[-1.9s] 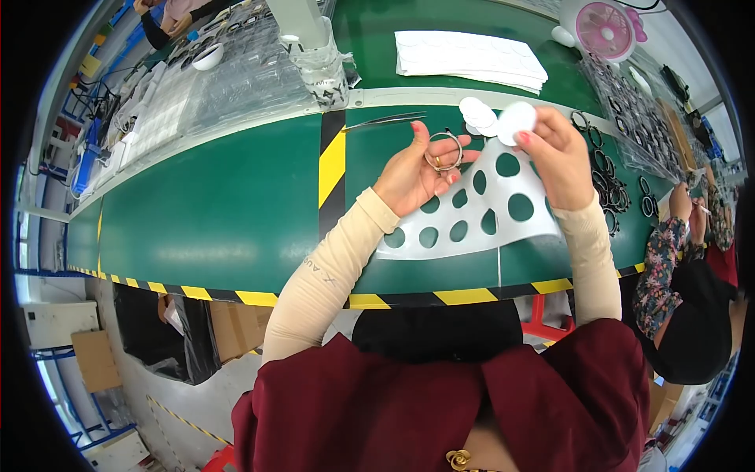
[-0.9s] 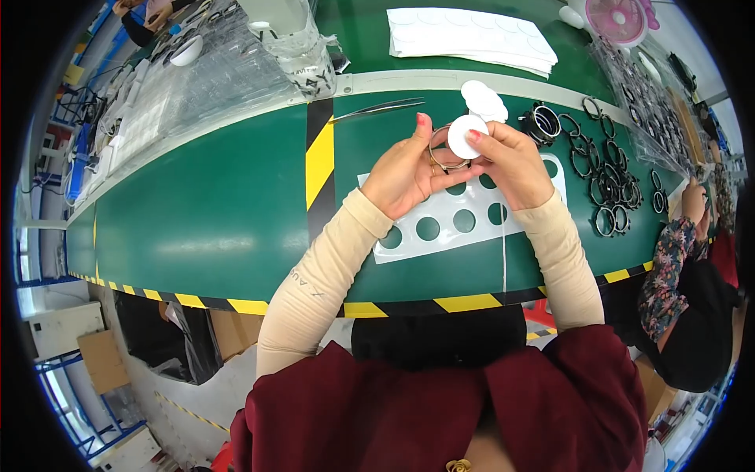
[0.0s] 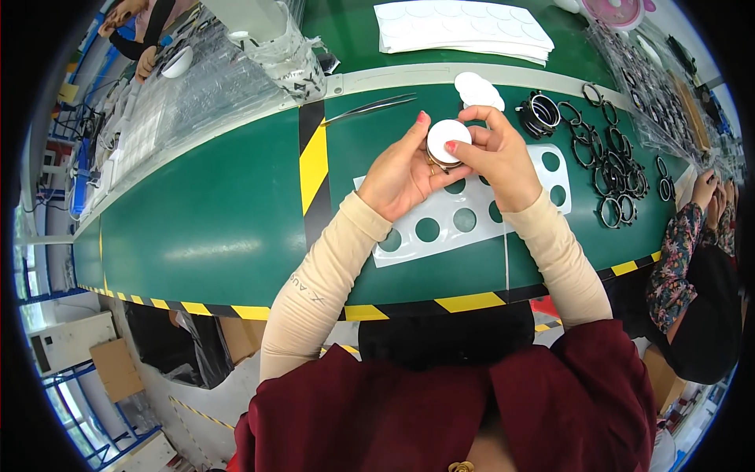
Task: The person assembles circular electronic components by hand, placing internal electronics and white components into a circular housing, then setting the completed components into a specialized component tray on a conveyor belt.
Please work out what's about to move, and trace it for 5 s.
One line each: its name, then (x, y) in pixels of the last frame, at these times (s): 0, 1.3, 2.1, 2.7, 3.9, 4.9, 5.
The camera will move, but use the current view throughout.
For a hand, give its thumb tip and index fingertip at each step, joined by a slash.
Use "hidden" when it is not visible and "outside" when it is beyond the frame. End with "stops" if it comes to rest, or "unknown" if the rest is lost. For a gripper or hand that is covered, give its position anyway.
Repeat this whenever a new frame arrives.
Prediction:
black watch case ring: (447, 149) (448, 151) (448, 152) (452, 157) (425, 130) (421, 133) (426, 137)
white round sticker: (448, 142) (449, 147) (448, 149) (452, 153) (424, 151) (468, 86) hidden
left hand: (418, 112)/(457, 129) (421, 113)/(458, 133) (422, 114)/(457, 132) (431, 116)/(467, 129) (392, 103)/(418, 123) (393, 100)/(439, 114) (398, 102)/(441, 117)
right hand: (453, 145)/(459, 117) (454, 146)/(461, 130) (451, 151)/(461, 137) (463, 118)/(446, 127) (449, 155)/(446, 142) (472, 83)/(468, 57) (457, 96)/(453, 61)

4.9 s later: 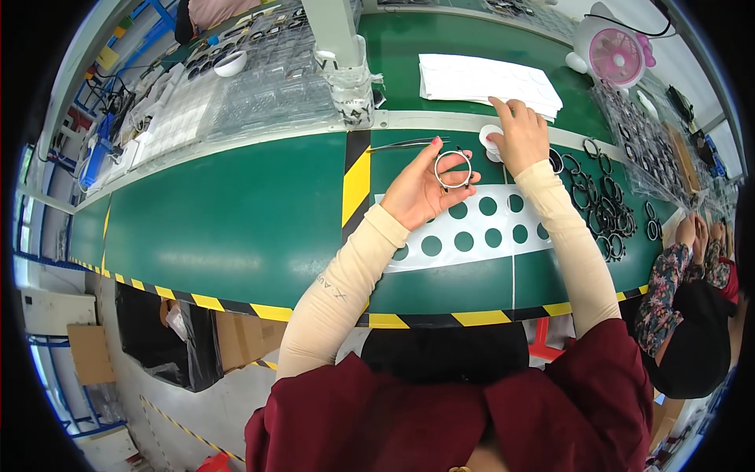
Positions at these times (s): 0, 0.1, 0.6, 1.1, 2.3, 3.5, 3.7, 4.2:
black watch case ring: (453, 170) (457, 173) (465, 181) (465, 182) (480, 180) (467, 200) (474, 187) (480, 181)
left hand: (434, 139)/(469, 156) (439, 141)/(470, 159) (448, 150)/(471, 166) (449, 152)/(470, 167) (459, 163)/(480, 169) (463, 169)/(478, 183) (460, 166)/(483, 174) (463, 170)/(485, 167)
right hand: (494, 134)/(494, 111) (483, 144)/(484, 114) (458, 176)/(456, 162) (458, 176)/(455, 163) (479, 166)/(472, 155) (465, 193)/(458, 178) (471, 180)/(464, 166) (485, 171)/(475, 154)

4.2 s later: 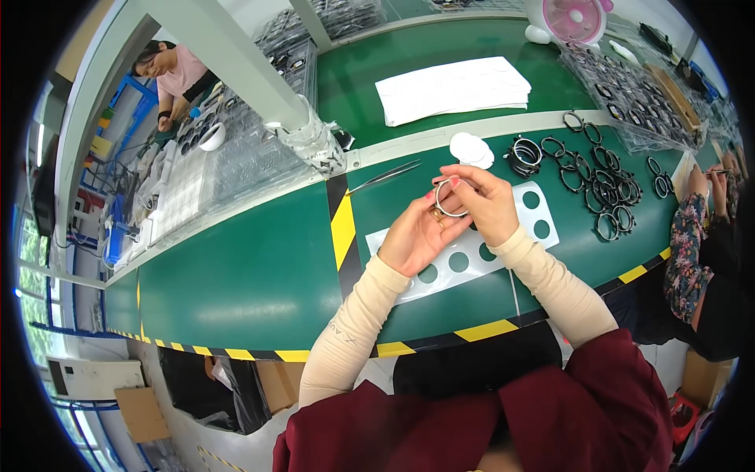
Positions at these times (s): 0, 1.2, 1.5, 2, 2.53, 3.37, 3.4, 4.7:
black watch case ring: (454, 197) (456, 197) (449, 203) (434, 194) (431, 194) (432, 195) (431, 195) (449, 198)
left hand: (432, 192)/(456, 182) (438, 200)/(457, 183) (429, 193)/(453, 180) (414, 185)/(441, 171) (411, 185)/(437, 171) (410, 184)/(442, 174) (410, 184)/(442, 174) (426, 190)/(449, 183)
right hand: (456, 186)/(443, 172) (455, 185)/(451, 173) (454, 190)/(450, 183) (461, 186)/(460, 177) (492, 161)/(489, 151) (462, 133)/(466, 133) (462, 134)/(467, 135) (442, 190)/(444, 172)

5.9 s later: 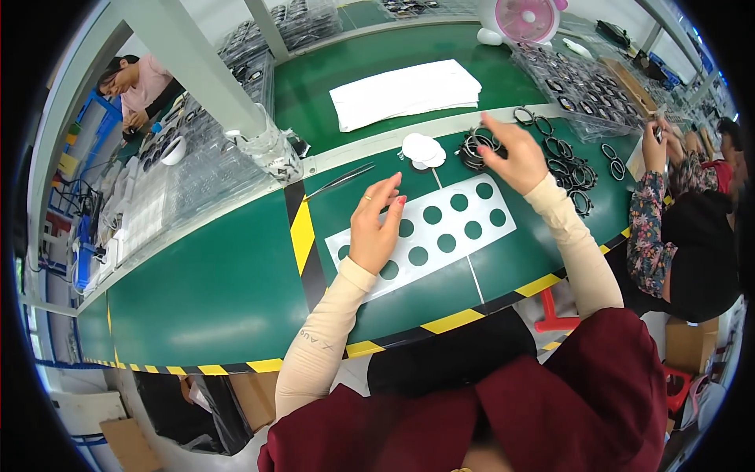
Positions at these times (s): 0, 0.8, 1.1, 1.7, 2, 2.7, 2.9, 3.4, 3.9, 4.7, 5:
white backing sheet with holes: (422, 235) (434, 262) (396, 237) (393, 251) (394, 258) (394, 290) (384, 346) (188, 418) hidden hidden hidden
clump of white sticker discs: (422, 151) (422, 151) (414, 149) (410, 138) (393, 141) (399, 287) (390, 345) hidden hidden hidden hidden
sheet of white round stickers: (405, 91) (405, 91) (405, 91) (405, 91) (405, 91) (405, 91) (405, 91) (405, 91) (405, 91) (395, 83) (343, 221)
left hand: (401, 203)/(400, 177) (388, 267)/(384, 254) (339, 262)/(330, 240) (389, 303)/(381, 272) (389, 305)/(380, 275) (413, 327)/(398, 279) (365, 351)/(378, 330) (190, 423)/(185, 415) (194, 393)/(192, 389) (190, 413)/(189, 409) (267, 361)/(252, 350)
right hand: (486, 148)/(486, 114) (448, 240)/(441, 212) (434, 165)/(412, 142) (419, 144)/(415, 140) (409, 142)/(408, 141) (429, 214)/(422, 206) (447, 203)/(439, 198) (447, 209)/(440, 206) (414, 182)/(401, 166) (401, 90)/(411, 88) (384, 258)/(383, 244)

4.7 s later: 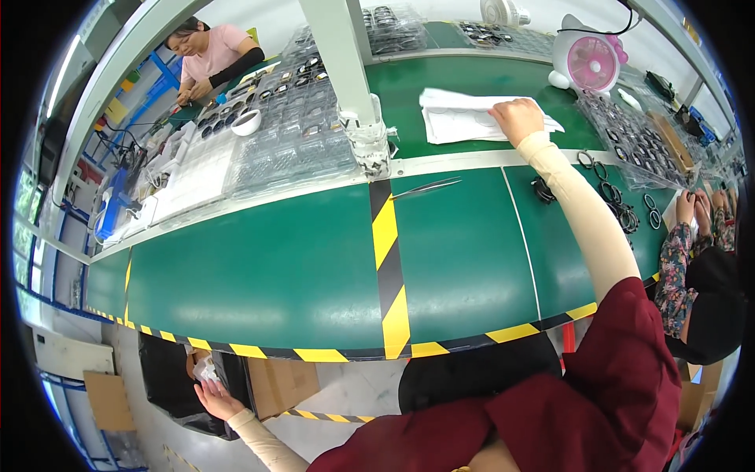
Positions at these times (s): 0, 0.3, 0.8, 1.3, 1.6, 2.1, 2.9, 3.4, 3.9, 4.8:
sheet of white round stickers: (484, 107) (437, 221) (469, 273) (482, 271) (479, 270) (479, 273) (470, 259) (468, 261) (511, 257) (489, 263)
black watch case ring: hidden hidden hidden hidden hidden hidden hidden hidden (597, 241) (518, 202)
left hand: (198, 386)/(197, 381) (326, 346)/(316, 331) (497, 302)/(499, 262) (507, 299)/(508, 258) (506, 298)/(508, 257) (514, 263)/(509, 228) (498, 291)/(501, 252) (493, 286)/(499, 254) (590, 247)/(592, 241) (522, 187)/(525, 193)
right hand: (491, 116)/(499, 116) (470, 262)/(475, 248) (542, 273)/(544, 248) (553, 278)/(548, 236) (552, 274)/(549, 233) (560, 268)/(554, 226) (548, 281)/(541, 241) (541, 291)/(539, 278) (523, 311)/(521, 299) (541, 282)/(539, 275)

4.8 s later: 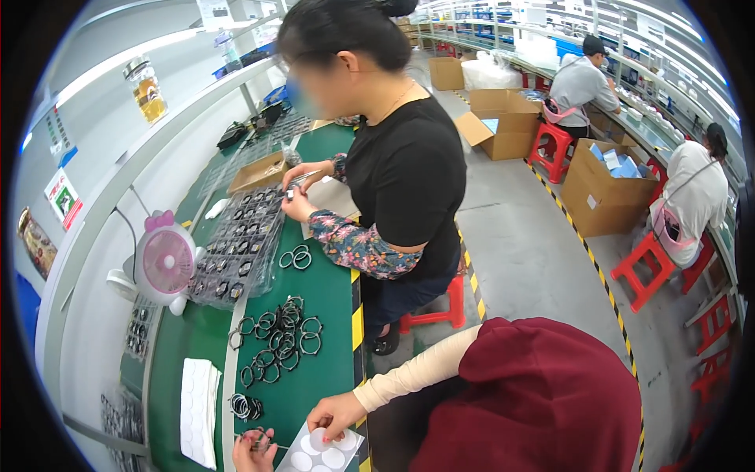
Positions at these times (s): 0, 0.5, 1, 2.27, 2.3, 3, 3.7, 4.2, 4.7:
black watch case ring: (258, 441) outside outside outside stops
white round sticker: (321, 438) (231, 453) (248, 456) outside stops
left hand: (245, 438)/(252, 431) outside/(250, 471) outside outside stops
right hand: (325, 442)/(320, 439) (234, 454)/(231, 453) (246, 453)/(247, 456) outside/(262, 469) outside/(263, 468) outside/(264, 470) outside/(266, 470) outside/(270, 471) outside

